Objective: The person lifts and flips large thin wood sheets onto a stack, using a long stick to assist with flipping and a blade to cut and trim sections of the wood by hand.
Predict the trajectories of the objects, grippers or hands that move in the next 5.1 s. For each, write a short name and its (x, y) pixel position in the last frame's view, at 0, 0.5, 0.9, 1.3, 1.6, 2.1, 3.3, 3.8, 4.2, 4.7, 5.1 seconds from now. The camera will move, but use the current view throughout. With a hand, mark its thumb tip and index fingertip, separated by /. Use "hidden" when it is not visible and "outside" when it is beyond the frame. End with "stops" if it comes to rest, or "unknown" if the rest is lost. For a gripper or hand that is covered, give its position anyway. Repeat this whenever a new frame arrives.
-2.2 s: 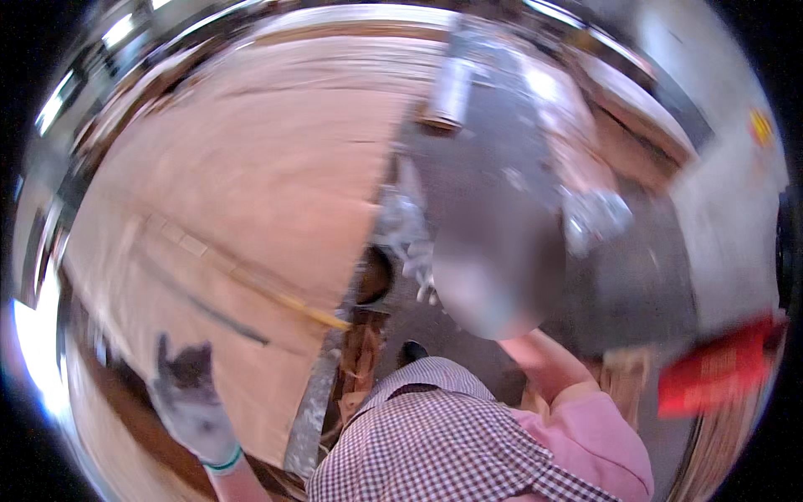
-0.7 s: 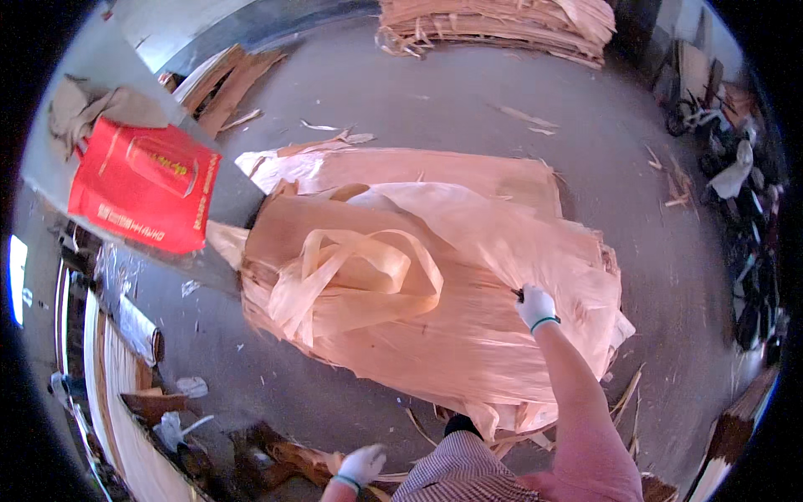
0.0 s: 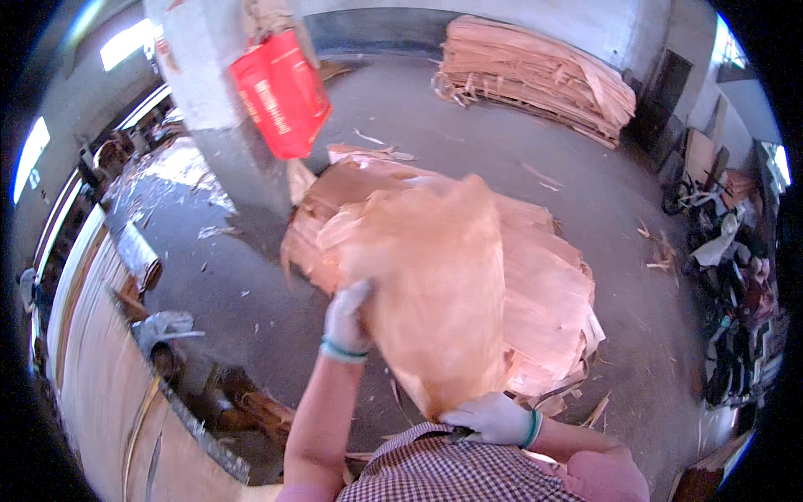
dark metal cutting blade: (462, 433) (207, 404) (110, 469) hidden hidden outside (144, 492) outside (201, 480) (202, 472) outside
thin wood veneer sheet: (433, 289) (135, 375) (135, 439) (102, 462) (133, 484) (179, 500) (148, 499) (189, 476) (191, 468) (192, 459) outside
left hand: (367, 287)/(374, 267) outside/(147, 469) unknown
right hand: (460, 437)/(443, 415) (209, 413)/(196, 400) unknown

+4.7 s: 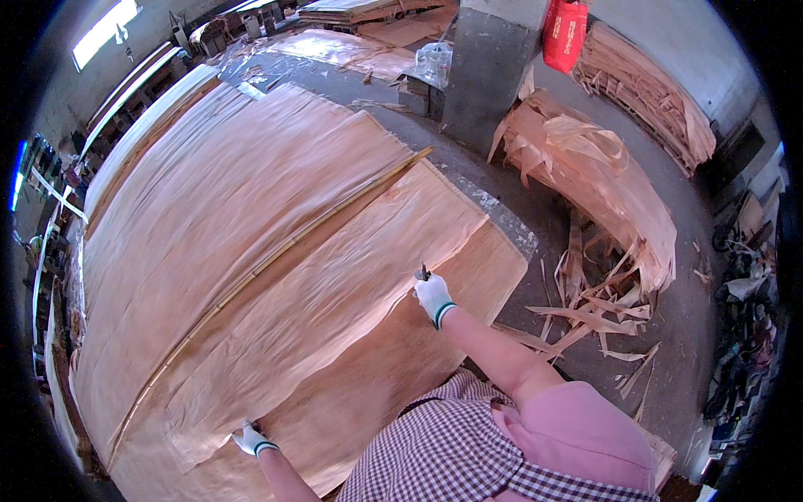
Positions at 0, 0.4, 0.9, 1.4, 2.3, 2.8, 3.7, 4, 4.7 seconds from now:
dark metal cutting blade: (424, 274) (438, 343) (229, 346) (192, 413) (298, 333) (457, 198) (202, 372) (188, 420) (301, 279)
thin wood veneer sheet: (329, 295) (358, 331) stops
left hand: (242, 422)/(232, 429) (238, 439)/(230, 439) (230, 406)/(217, 404) (232, 412)/(214, 412) (294, 343)/(268, 333) (296, 345)/(273, 337) (224, 391)/(206, 389) (225, 392)/(210, 390) (241, 359)/(222, 355)
right hand: (413, 282)/(411, 275) (416, 328)/(411, 325) (236, 359)/(234, 351) (198, 412)/(201, 405) (313, 328)/(316, 325) (469, 197)/(467, 195) (208, 371)/(207, 365) (189, 413)/(191, 406) (311, 278)/(314, 273)

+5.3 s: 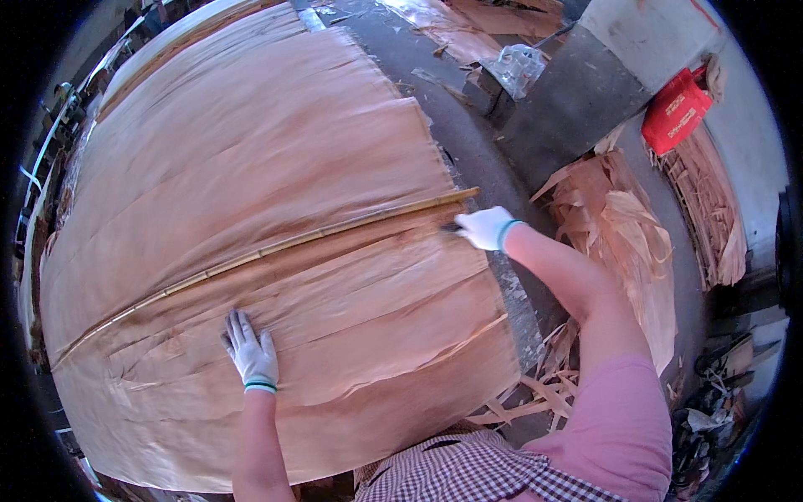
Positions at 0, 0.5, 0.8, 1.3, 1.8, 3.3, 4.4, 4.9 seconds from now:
dark metal cutting blade: (452, 227) (456, 216) (484, 225) (529, 478) (271, 400) (638, 428) (686, 328) (645, 341)
long narrow veneer strip: (333, 260) (330, 259) (285, 270) (223, 343) (113, 415) (621, 410) (656, 315) (648, 315)
left hand: (264, 333)/(239, 314) (264, 332)/(240, 312) (267, 330)/(242, 310) (127, 386)/(130, 363) (120, 483)/(113, 471) (273, 415)/(250, 382) (484, 432)/(473, 427) (518, 455)/(511, 458)
right hand: (460, 234)/(464, 228) (459, 218)/(461, 210) (472, 228)/(477, 221) (531, 467)/(518, 460) (284, 407)/(274, 386) (633, 436)/(632, 435) (695, 325)/(692, 323) (651, 330)/(642, 331)

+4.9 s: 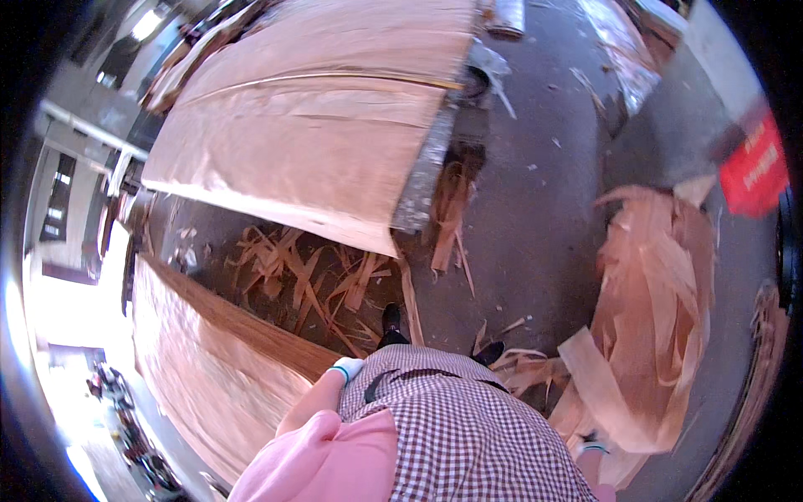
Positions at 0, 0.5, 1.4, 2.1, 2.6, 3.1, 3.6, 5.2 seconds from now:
dark metal cutting blade: (575, 405) (459, 285) (266, 88) (233, 1) outside (196, 111) (203, 131) (215, 125)
long narrow veneer strip: (615, 408) (608, 398) (594, 376) stops
white paper tape strip: hidden hidden outside outside outside (193, 76) (205, 116) (211, 120)
left hand: (367, 367)/(364, 371) (301, 314)/(307, 318) (240, 179)/(249, 180) (237, 133)/(237, 138) (229, 134)/(228, 135) (187, 55)/(205, 51) (203, 79)/(215, 89) (229, 118)/(231, 110)
right hand: (606, 436)/(599, 429) (447, 278)/(450, 280) (260, 81)/(261, 86) (226, 4)/(232, 3) outside (194, 113)/(200, 99) (195, 133)/(208, 130) (212, 121)/(213, 121)

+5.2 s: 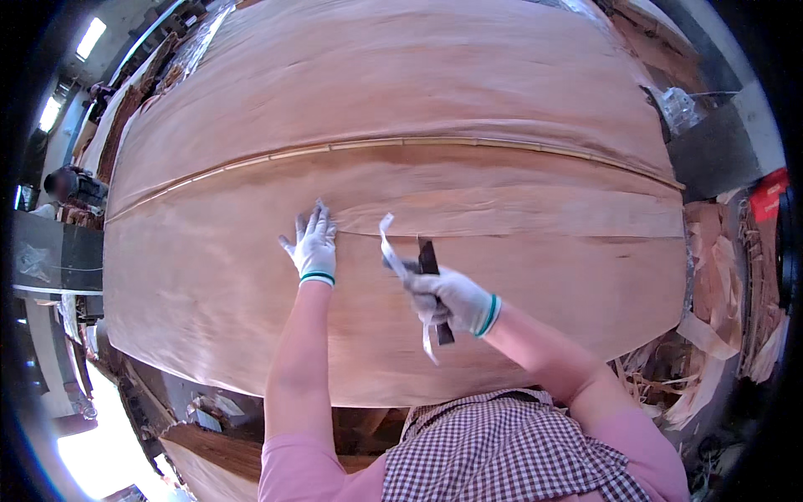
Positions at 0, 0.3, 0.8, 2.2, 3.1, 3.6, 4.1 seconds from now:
dark metal cutting blade: (434, 290) (493, 259) (519, 212) (561, 293) (691, 237) (685, 197) (675, 205)
white paper tape strip: (408, 279) (472, 240) (502, 201) (550, 279) (693, 218) (684, 192) (675, 193)
left hand: (332, 227)/(324, 207) (429, 227)/(424, 199) (455, 215)/(453, 194) (528, 255)/(535, 233) (665, 222)/(668, 202) (667, 219)/(672, 211) (666, 221)/(671, 214)
right hand: (411, 281)/(391, 273) (476, 239)/(467, 233) (503, 197)/(496, 193) (549, 279)/(549, 284) (691, 220)/(686, 221) (680, 197)/(677, 197) (668, 192)/(669, 196)

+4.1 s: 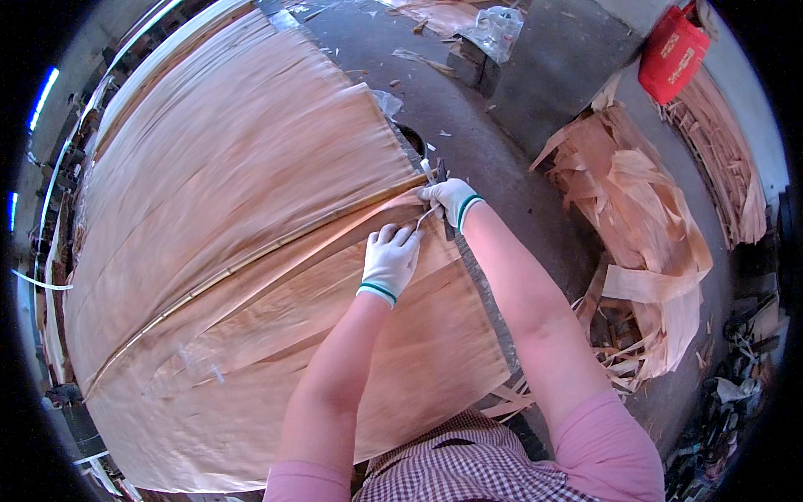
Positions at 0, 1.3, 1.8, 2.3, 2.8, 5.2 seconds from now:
dark metal cutting blade: (445, 198) (464, 304) (351, 352) (329, 273) (351, 274) outside
white paper tape strip: (430, 186) (440, 301) (320, 339) (310, 282) hidden hidden
left hand: (415, 246)/(420, 232) (430, 301)/(435, 274) (325, 351)/(300, 321) (319, 347)/(311, 327) (305, 295)/(294, 267) (495, 266)/(473, 257)
right hand: (420, 190)/(427, 193) (448, 290)/(452, 298) (329, 345)/(333, 350) (306, 290)/(324, 294) (350, 292)/(367, 295) outside

